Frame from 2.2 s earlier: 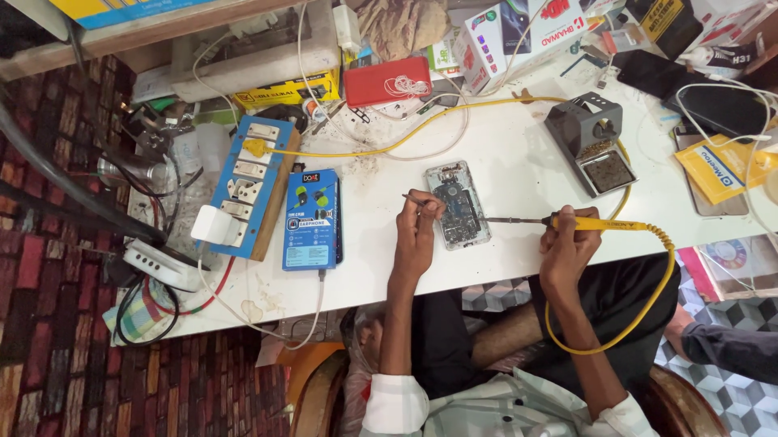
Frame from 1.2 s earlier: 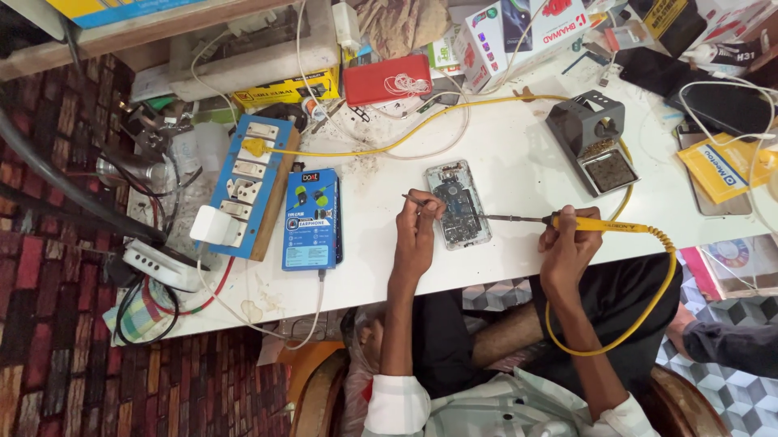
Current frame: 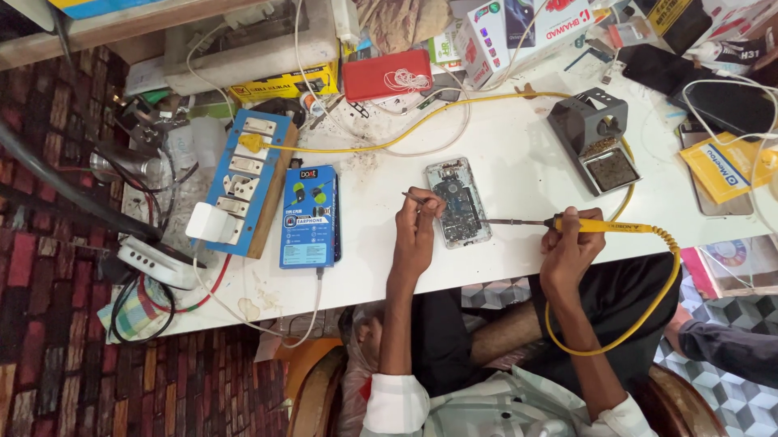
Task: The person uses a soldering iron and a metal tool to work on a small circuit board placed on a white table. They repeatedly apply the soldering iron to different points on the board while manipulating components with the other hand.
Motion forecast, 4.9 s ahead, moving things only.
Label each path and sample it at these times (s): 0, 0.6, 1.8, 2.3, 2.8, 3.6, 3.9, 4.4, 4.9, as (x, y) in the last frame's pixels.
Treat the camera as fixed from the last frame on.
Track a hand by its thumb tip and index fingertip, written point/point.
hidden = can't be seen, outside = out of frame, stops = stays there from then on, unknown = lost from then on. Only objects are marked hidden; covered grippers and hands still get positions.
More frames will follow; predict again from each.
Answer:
metal tweezers: (421, 202) (419, 200) (419, 201) (418, 199) (406, 196) (409, 195) (411, 196) (414, 195) (419, 208)
left hand: (433, 199)/(436, 207) (432, 197)/(436, 205) (433, 197)/(437, 205) (433, 196)/(436, 203) (418, 192)/(423, 194) (422, 191)/(427, 197) (423, 191)/(428, 197) (425, 190)/(430, 196) (424, 202)/(438, 193)

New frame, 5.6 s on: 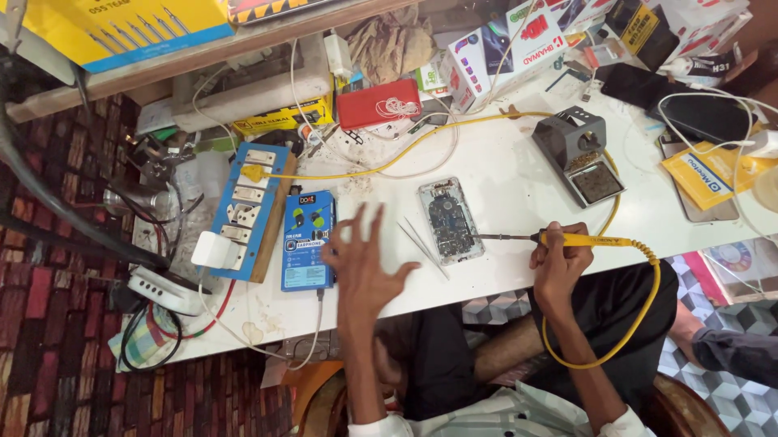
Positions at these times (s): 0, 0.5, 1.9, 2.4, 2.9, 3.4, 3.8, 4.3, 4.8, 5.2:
metal tweezers: (423, 248) (423, 248) (423, 248) (423, 248) (423, 248) (420, 239) (418, 234) (425, 218) (420, 212) (429, 213)
blue earphone box: (308, 240) (312, 234) (371, 215) (316, 228) stops
left hand: (418, 268)/(380, 207) (346, 252)/(270, 254) (394, 236)/(340, 230) (344, 247)/(289, 251) (387, 272)/(414, 245) (427, 280)/(447, 268) (400, 230)/(401, 225) (421, 213)/(415, 201) (420, 207)/(422, 203) (429, 210)/(439, 210)

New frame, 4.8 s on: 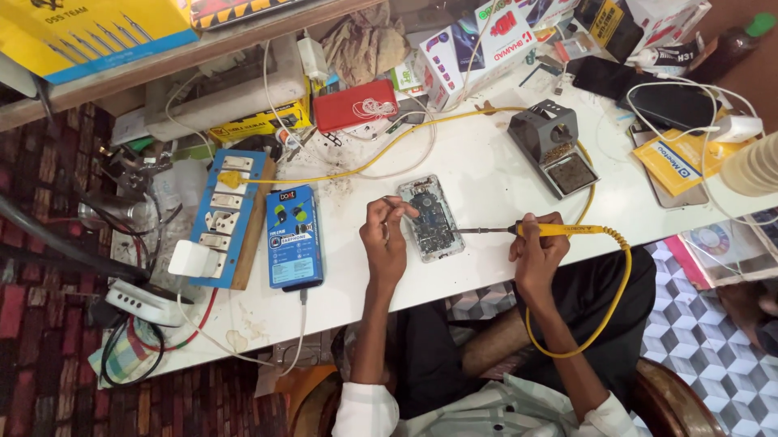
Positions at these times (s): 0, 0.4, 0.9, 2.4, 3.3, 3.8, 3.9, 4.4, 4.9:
metal tweezers: (399, 212) (408, 213) (406, 214) (406, 215) (375, 213) (407, 205) (413, 203) (410, 195) (390, 197)
left hand: (398, 207)/(400, 203) (407, 210)/(418, 210) (406, 216)/(414, 214) (410, 218)/(416, 215) (382, 214)/(391, 207) (437, 231)/(402, 200) (438, 230)/(404, 205) (425, 221)/(395, 195) (420, 212)/(378, 206)

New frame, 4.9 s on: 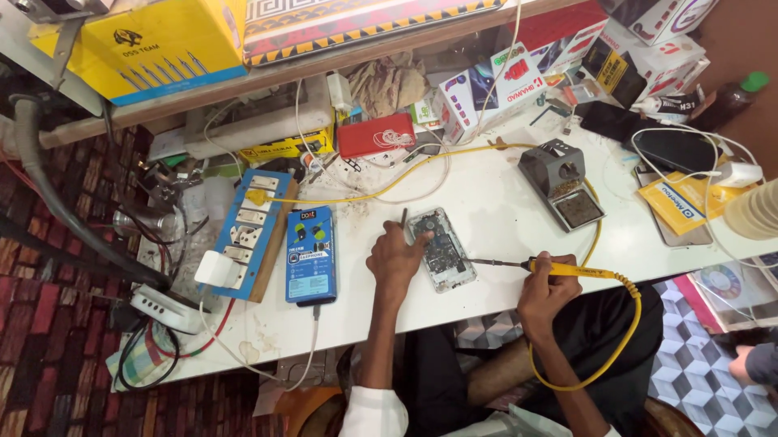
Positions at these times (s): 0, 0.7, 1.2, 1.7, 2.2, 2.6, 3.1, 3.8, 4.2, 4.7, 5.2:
yellow soldering iron: (551, 268) (565, 262) (553, 254) (549, 258) stops
metal tweezers: (404, 222) (423, 229) (427, 229) (414, 226) (409, 231) (410, 233) (412, 225) (408, 231) (406, 246) (394, 214) (410, 227)
left hand: (432, 237)/(391, 230) (457, 276)/(415, 211) (448, 283)/(422, 217) (426, 229)/(421, 221) (407, 220)/(421, 222) (406, 226)/(424, 227) (411, 215)/(426, 217) (404, 217)/(419, 217) (403, 240)/(420, 243) (418, 215)/(411, 209) (432, 239)/(413, 228)
right hand: (543, 253)/(538, 269) (561, 247)/(560, 258) (546, 241)/(544, 252) (541, 243)/(541, 256) stops

